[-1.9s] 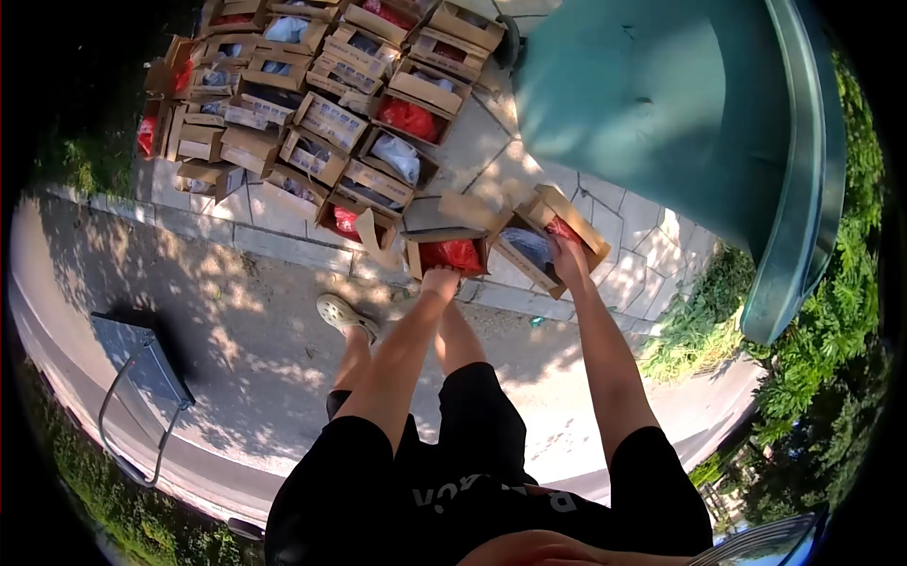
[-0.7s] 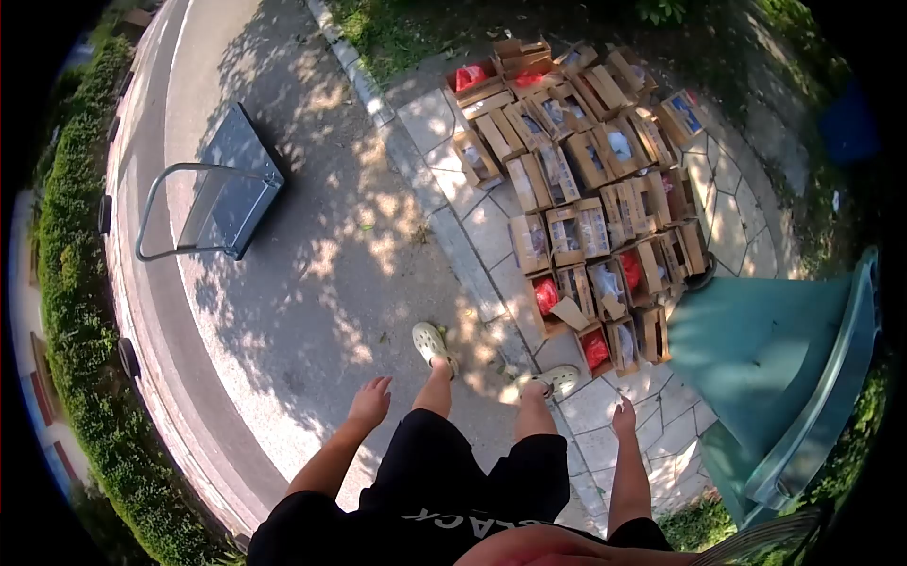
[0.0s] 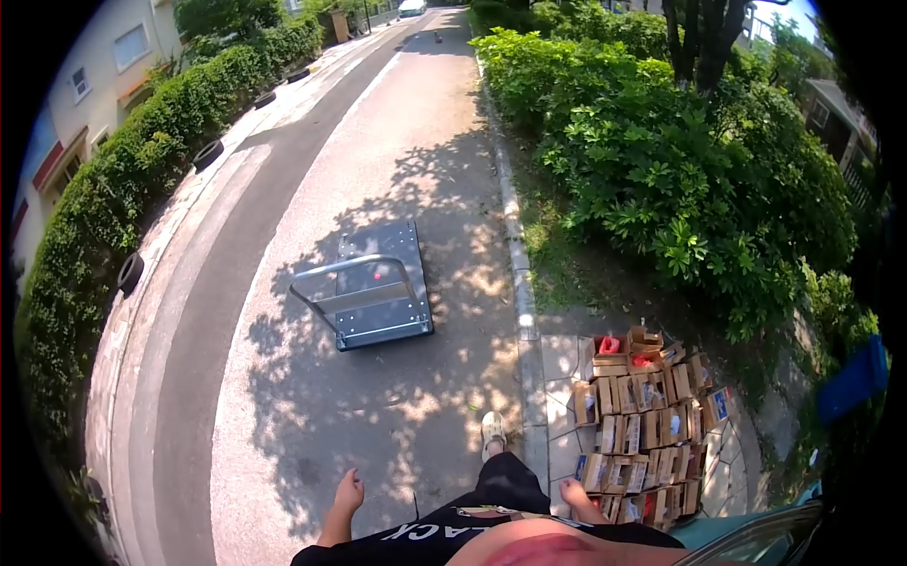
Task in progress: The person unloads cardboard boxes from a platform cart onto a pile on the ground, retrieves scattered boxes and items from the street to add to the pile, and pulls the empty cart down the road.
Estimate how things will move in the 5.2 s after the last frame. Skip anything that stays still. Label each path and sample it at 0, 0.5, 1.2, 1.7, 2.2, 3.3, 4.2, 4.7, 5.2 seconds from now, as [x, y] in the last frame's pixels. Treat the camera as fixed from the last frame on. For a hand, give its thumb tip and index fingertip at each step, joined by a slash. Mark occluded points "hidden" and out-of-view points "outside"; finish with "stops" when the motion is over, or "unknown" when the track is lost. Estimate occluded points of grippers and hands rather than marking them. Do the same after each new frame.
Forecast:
blue-grey platform cart with metal handle: [378, 286] [378, 286] [375, 288] [408, 312] [464, 345] [489, 360] [491, 368] [501, 359] [501, 359]
left hand: [361, 484]/[355, 469] [362, 507]/[357, 501] [340, 496]/[333, 493] [373, 342]/[370, 325] [501, 376]/[493, 371] [298, 455]/[302, 465] [296, 356]/[296, 364] [260, 328]/[263, 334] [179, 158]/[187, 151]
right hand: [558, 482]/[559, 483] [403, 289]/[403, 259] [366, 271]/[372, 266] [456, 290]/[457, 286] [562, 292]/[558, 290] [621, 326]/[618, 317] [609, 388]/[637, 387] [506, 328]/[528, 323] [392, 253]/[403, 256]

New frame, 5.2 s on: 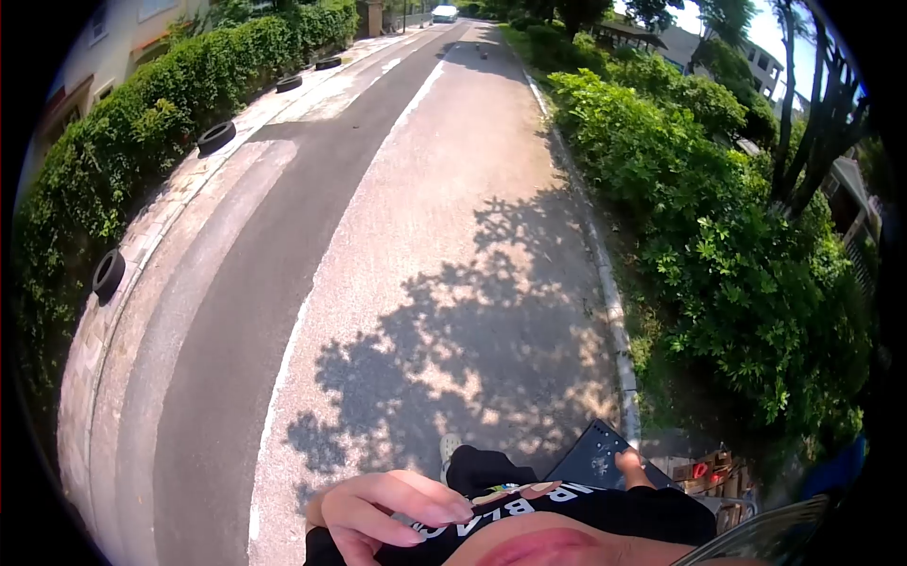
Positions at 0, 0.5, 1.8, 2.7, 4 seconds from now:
left hand: [372, 557]/[409, 520] [403, 76]/[426, 69] [427, 130]/[425, 134] [442, 85]/[442, 86] [443, 57]/[442, 59]
right hand: [616, 454]/[622, 453] [540, 303]/[545, 308] [518, 105]/[518, 107] [498, 75]/[498, 77] [482, 57]/[482, 58]

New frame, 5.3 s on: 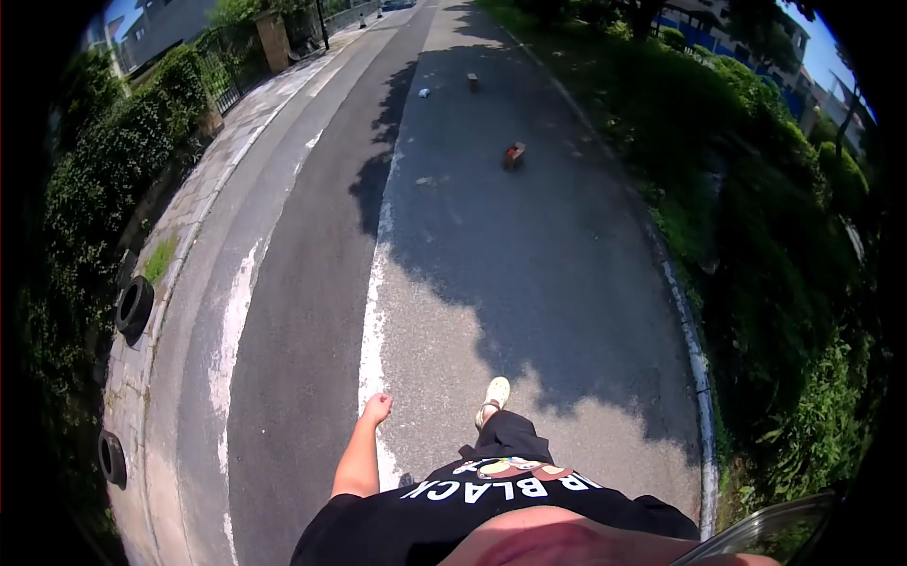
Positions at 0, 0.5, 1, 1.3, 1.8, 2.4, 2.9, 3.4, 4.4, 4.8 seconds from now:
small white plastic packet: [424, 93] [424, 93] [424, 93] [424, 93] [424, 93] [424, 93] [424, 93] [424, 93] [448, 43] [457, 26]
blue-labelled cardboard box with red bag: [472, 81] [472, 81] [472, 81] [472, 81] [472, 81] [472, 81] [472, 81] [472, 81] [472, 42] [460, 37]
left hand: [389, 401]/[389, 403] [386, 290]/[386, 297] [396, 167]/[396, 172] [410, 112]/[409, 115] [401, 91]/[400, 94] [410, 69]/[409, 70] [414, 68]/[410, 70] [427, 82]/[420, 82] [448, 41]/[449, 41] [455, 26]/[463, 23]
right hand: [580, 492]/[579, 494] [548, 234]/[547, 237] [517, 189]/[518, 193] [507, 151]/[508, 155] [481, 77]/[482, 79] [473, 81]/[473, 83] [465, 50]/[467, 52] [464, 71]/[470, 69] [465, 38]/[474, 37] [452, 33]/[460, 31]

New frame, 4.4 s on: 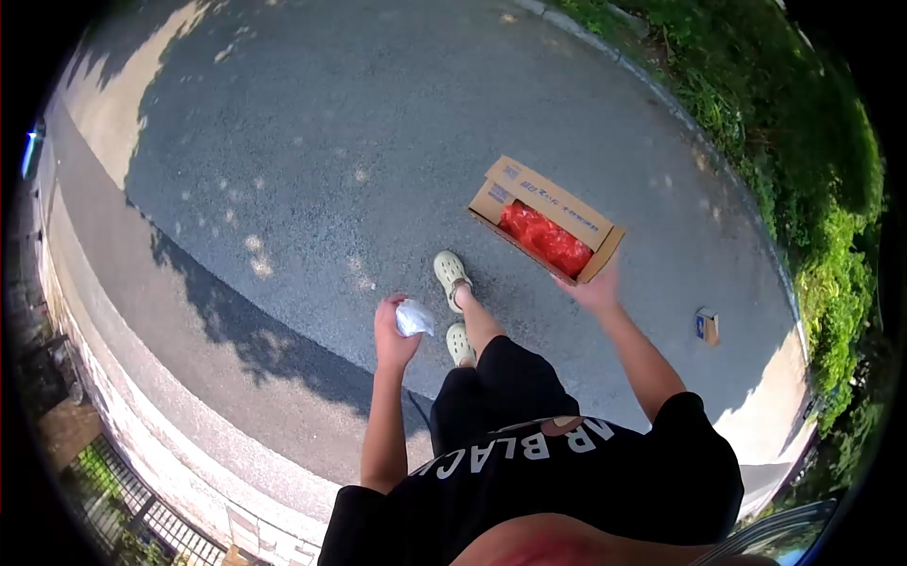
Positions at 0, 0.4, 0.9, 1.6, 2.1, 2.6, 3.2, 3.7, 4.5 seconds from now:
small white plastic packet: [414, 318] [675, 413] [777, 403] [799, 306] [793, 288] [806, 293] [818, 299] [829, 328] [824, 369]
blue-labelled cardboard box with red bag: [546, 224] [651, 375] [754, 394] [781, 305] [774, 278] [795, 282] [809, 290] [821, 325] [817, 369]
blue-labelled cardboard box with red bag: [707, 328] [707, 328] [707, 328] [707, 328] [707, 328] [711, 341] [780, 393] [778, 399] [788, 412]
left hand: [421, 324]/[405, 307] [665, 423]/[708, 382] [775, 402]/[785, 407] [797, 305]/[801, 305] [788, 285]/[790, 280] [805, 290]/[804, 280] [818, 297]/[818, 294] [829, 328]/[830, 324] [823, 369]/[824, 367]
right hand: [555, 274]/[595, 229] [659, 431]/[704, 409] [740, 417]/[755, 431] [748, 363]/[747, 363] [726, 345]/[724, 343] [717, 351]/[715, 349] [784, 397]/[784, 398] [783, 403]/[780, 405] [792, 414]/[789, 416]

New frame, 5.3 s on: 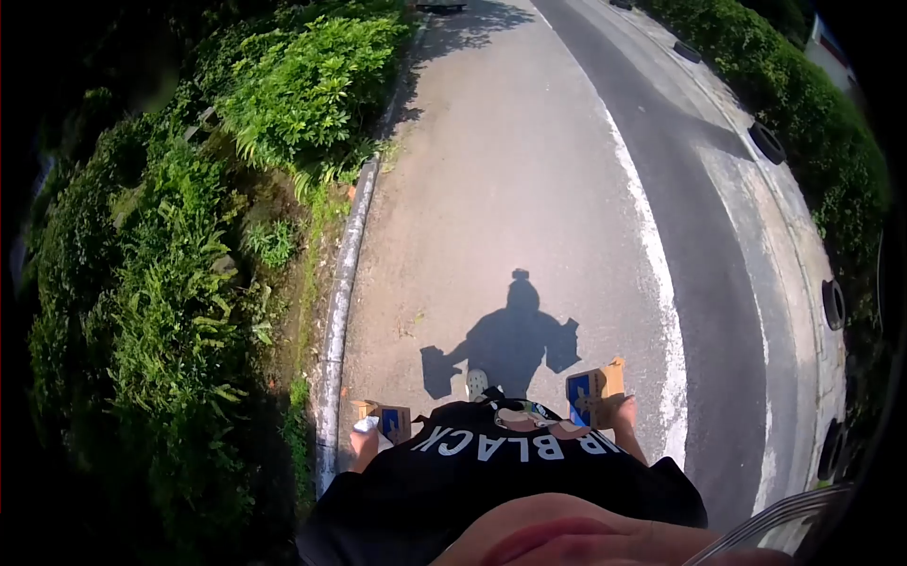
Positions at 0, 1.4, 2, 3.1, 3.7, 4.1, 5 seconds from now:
small white plastic packet: [367, 424] [444, 54] [455, 47] outside outside outside outside
blue-labelled cardboard box with red bag: [387, 422] [451, 68] [460, 63] outside outside outside outside
blue-labelled cardboard box with red bag: [595, 396] [553, 74] [521, 30] outside outside outside outside
left hand: [374, 425]/[362, 426] [446, 53]/[440, 54] [458, 45]/[451, 48] outside outside outside outside
right hand: [617, 405]/[625, 401] [548, 71]/[554, 73] [529, 29]/[529, 32] outside outside outside outside

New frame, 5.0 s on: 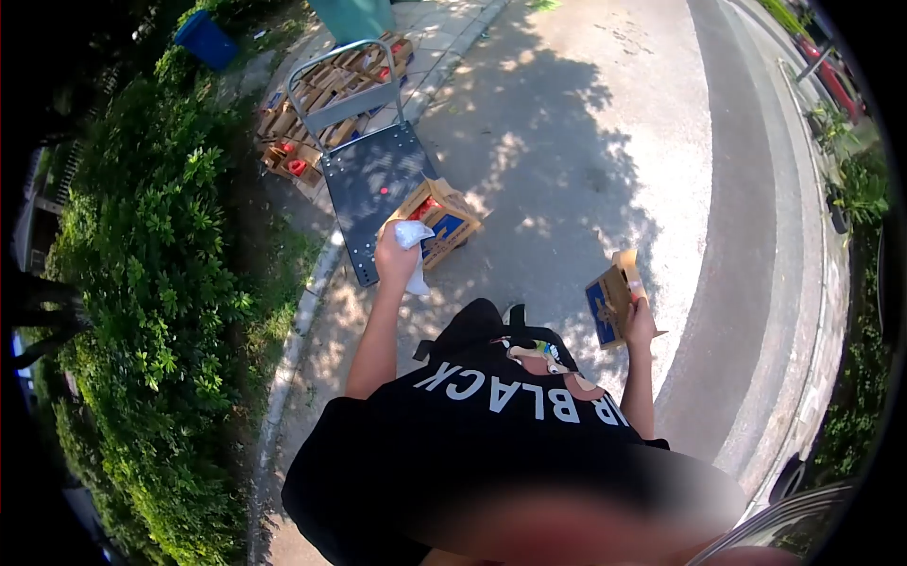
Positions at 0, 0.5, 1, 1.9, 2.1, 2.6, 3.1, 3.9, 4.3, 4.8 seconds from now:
small white plastic packet: [412, 236] [436, 67] outside [409, 17] [407, 26] [414, 37] [401, 23] [387, 36] [384, 35] [387, 27]
blue-labelled cardboard box with red bag: [438, 222] [449, 101] [450, 32] [413, 41] [411, 50] [418, 59] stops
blue-labelled cardboard box with red bag: [615, 303] [603, 164] [523, 64] outside [422, 8] [413, 26] stops
left hand: [414, 238]/[401, 223] [439, 81]/[427, 78] [441, 12]/[435, 7] [413, 26]/[406, 25] [411, 34]/[406, 33] [418, 45]/[411, 44] [408, 27]/[399, 30] [436, 40]/[432, 46] [456, 37]/[456, 43] [465, 28]/[468, 33]
right hand: [631, 304]/[634, 306] [619, 164]/[620, 166] [601, 92]/[603, 96] outside [431, 3]/[430, 5] [421, 22]/[419, 26] [410, 19]/[406, 21] [394, 41]/[389, 43] [395, 40]/[386, 40] outside

